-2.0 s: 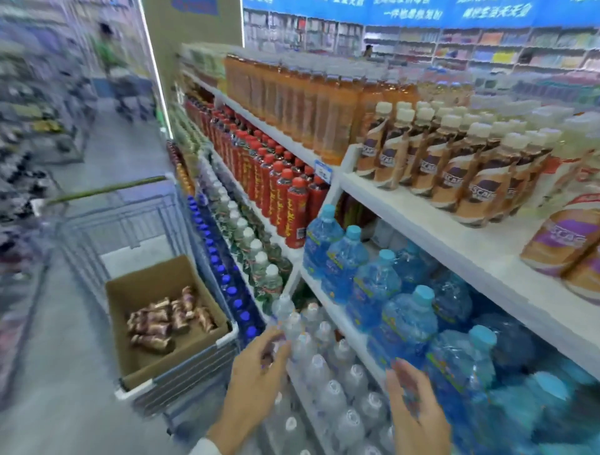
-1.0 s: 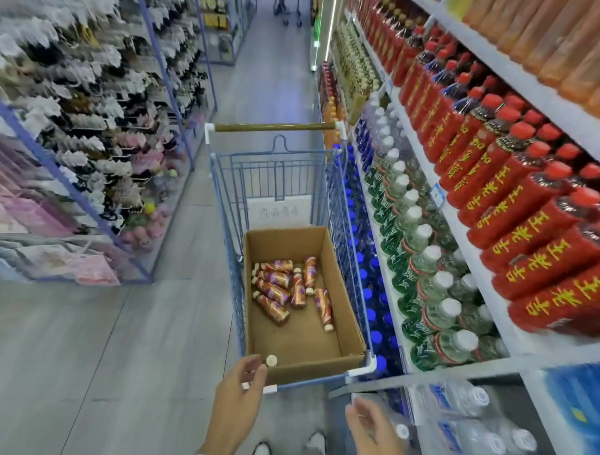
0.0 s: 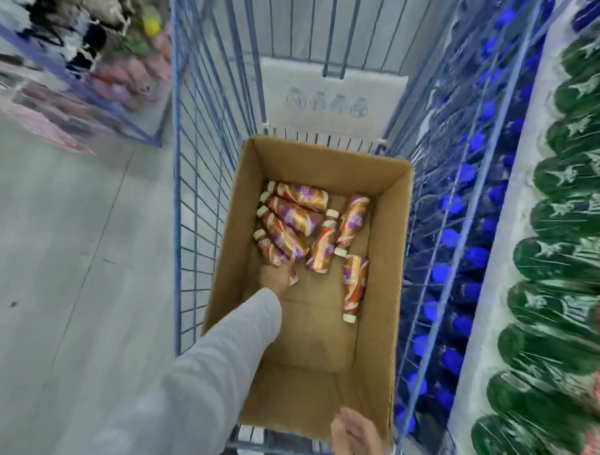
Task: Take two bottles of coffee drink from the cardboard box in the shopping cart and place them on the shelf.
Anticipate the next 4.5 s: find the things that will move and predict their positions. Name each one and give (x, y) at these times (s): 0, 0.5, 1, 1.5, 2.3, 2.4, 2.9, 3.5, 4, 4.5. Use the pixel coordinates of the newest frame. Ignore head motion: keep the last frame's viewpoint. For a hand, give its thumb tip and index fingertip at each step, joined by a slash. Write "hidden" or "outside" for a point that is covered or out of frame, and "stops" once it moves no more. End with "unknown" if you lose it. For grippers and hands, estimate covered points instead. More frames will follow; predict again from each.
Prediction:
Nescafe coffee bottle with purple label: (275, 255) (252, 289) (206, 331) (196, 351) hidden hidden hidden hidden hidden hidden
Nescafe coffee bottle with purple label: (284, 235) (284, 235) (275, 236) (299, 302) hidden hidden hidden hidden hidden hidden
left hand: (297, 257)/(279, 267) (267, 296)/(246, 300) (223, 339)/(199, 331) (227, 385)/(186, 348) unknown
right hand: (312, 407)/(332, 414) (307, 271)/(316, 263) (271, 253)/(292, 238) (282, 322)/(313, 307) unknown

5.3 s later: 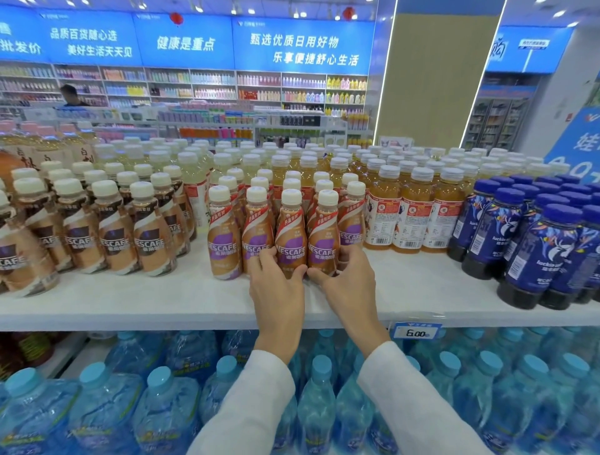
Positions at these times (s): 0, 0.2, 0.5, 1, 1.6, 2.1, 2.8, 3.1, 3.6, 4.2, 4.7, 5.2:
Nescafe coffee bottle with purple label: (292, 235) (293, 233) (292, 233) (300, 244) (333, 232) stops
left hand: (305, 264)/(277, 251) (303, 262)/(279, 253) (303, 261)/(280, 255) (294, 273)/(272, 263) outside outside unknown
right hand: (306, 269)/(332, 248) (306, 267)/(332, 246) (307, 266)/(332, 244) (322, 277)/(335, 256) (183, 454)/(180, 429) outside outside outside outside outside outside outside

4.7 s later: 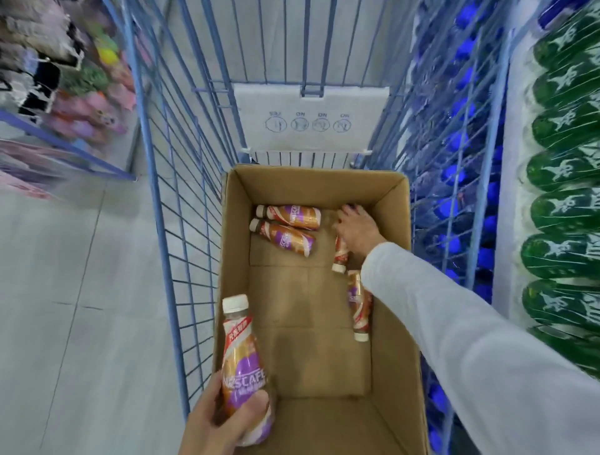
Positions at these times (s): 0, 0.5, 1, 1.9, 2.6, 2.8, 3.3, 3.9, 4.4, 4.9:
Nescafe coffee bottle with purple label: (244, 370) (233, 384) outside hidden hidden hidden hidden hidden hidden hidden
Nescafe coffee bottle with purple label: (342, 246) (336, 277) outside hidden hidden hidden hidden hidden hidden hidden
left hand: (278, 390)/(250, 372) (261, 409)/(237, 378) outside unknown
right hand: (344, 238)/(336, 226) (336, 304)/(355, 277) outside unknown

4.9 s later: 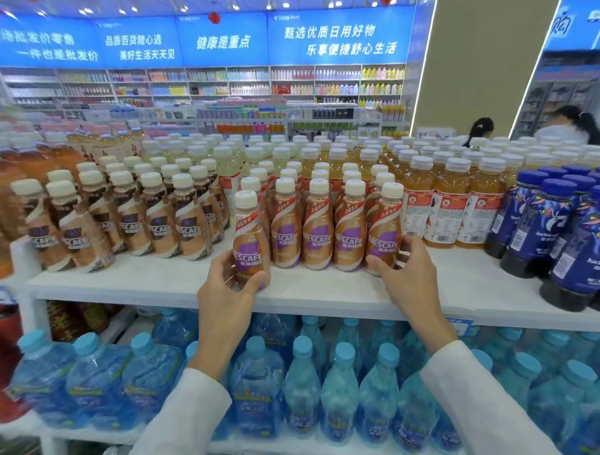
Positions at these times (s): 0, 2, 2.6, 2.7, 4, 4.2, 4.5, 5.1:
left hand: (266, 273)/(241, 249) outside outside outside outside outside outside outside
right hand: (369, 254)/(397, 234) outside outside outside outside outside outside outside

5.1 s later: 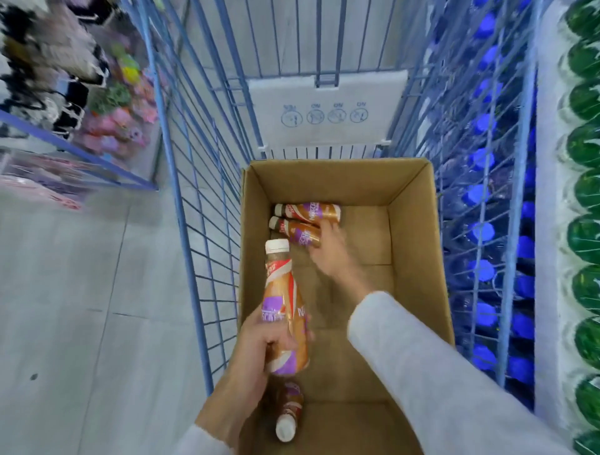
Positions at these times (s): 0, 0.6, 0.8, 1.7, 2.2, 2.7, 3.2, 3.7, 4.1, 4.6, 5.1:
Nescafe coffee bottle with purple label: (283, 308) (243, 361) outside hidden hidden hidden hidden hidden hidden hidden hidden
Nescafe coffee bottle with purple label: (298, 232) (325, 301) (390, 380) hidden hidden hidden hidden hidden hidden hidden hidden
left hand: (295, 354)/(305, 312) (246, 439)/(277, 373) outside unknown
right hand: (307, 247)/(317, 224) (299, 315)/(323, 307) (353, 418)/(383, 395) unknown

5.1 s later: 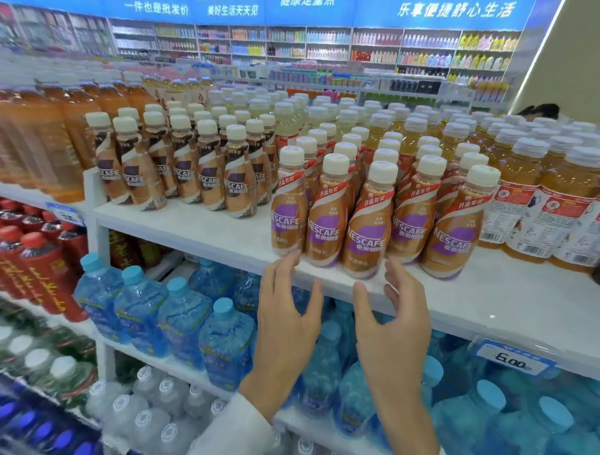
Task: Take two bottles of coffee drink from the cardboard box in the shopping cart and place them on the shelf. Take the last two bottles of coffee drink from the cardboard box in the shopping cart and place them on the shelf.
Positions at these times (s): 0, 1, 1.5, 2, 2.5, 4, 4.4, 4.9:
left hand: (312, 286)/(295, 256) outside outside outside outside outside outside (6, 449)/(13, 445)
right hand: (351, 290)/(378, 261) outside outside outside outside outside outside outside

